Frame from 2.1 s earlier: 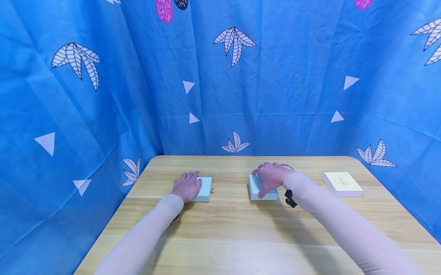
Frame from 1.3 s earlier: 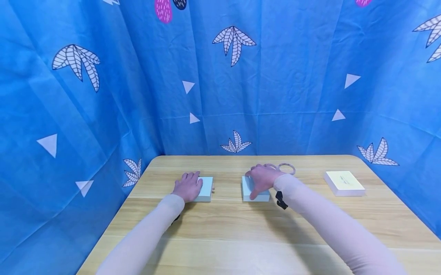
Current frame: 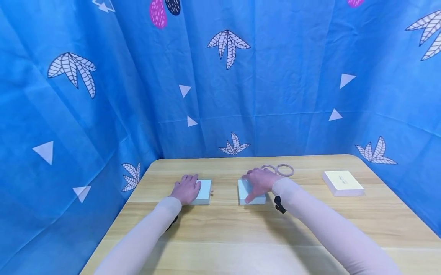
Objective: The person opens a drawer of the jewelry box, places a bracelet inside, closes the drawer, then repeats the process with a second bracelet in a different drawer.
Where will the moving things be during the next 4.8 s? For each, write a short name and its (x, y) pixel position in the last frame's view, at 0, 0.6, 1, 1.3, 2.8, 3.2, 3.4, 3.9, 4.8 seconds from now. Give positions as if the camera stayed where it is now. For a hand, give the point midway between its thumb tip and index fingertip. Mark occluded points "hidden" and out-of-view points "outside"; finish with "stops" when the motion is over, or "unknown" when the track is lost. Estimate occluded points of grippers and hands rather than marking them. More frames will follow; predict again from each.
right hand: (240, 191) (245, 189) (252, 189) (256, 188) (263, 193) (263, 193) (263, 193) (264, 192) (260, 191)

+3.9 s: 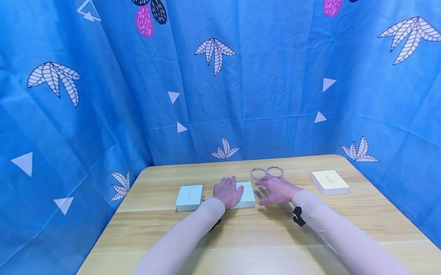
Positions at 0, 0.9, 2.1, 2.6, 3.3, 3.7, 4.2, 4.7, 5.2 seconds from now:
right hand: (254, 195) (251, 193) (251, 194) (252, 194) (254, 194) (257, 194) (263, 193) (268, 193) (270, 193)

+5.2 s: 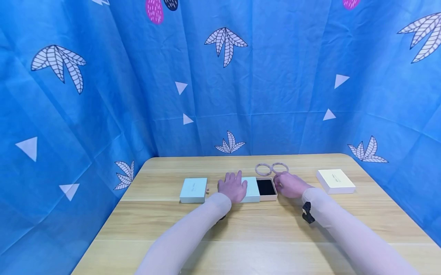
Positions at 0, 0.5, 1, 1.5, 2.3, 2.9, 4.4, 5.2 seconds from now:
right hand: (276, 190) (275, 187) (268, 175) (259, 170) stops

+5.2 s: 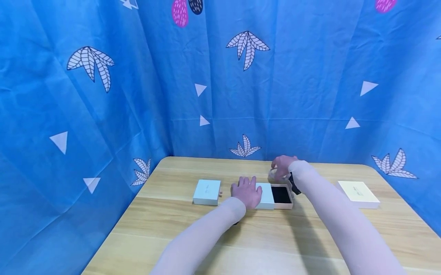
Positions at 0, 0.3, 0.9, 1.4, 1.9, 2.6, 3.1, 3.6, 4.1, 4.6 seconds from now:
pale bangle bracelet: (277, 176) (277, 176) (281, 177) (283, 180) (284, 185) (282, 191) (281, 193) stops
right hand: (272, 174) (273, 175) (277, 178) (279, 183) (279, 187) (279, 192) (277, 193) (276, 196) stops

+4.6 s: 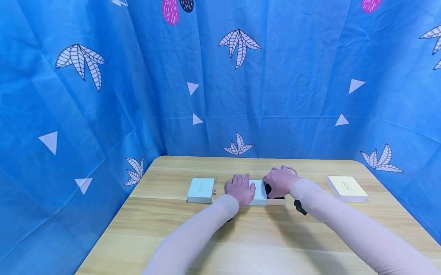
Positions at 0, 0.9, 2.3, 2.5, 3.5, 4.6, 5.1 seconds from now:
right hand: (266, 191) (269, 189) (278, 191) (278, 191) (275, 191) (271, 192) (270, 191)

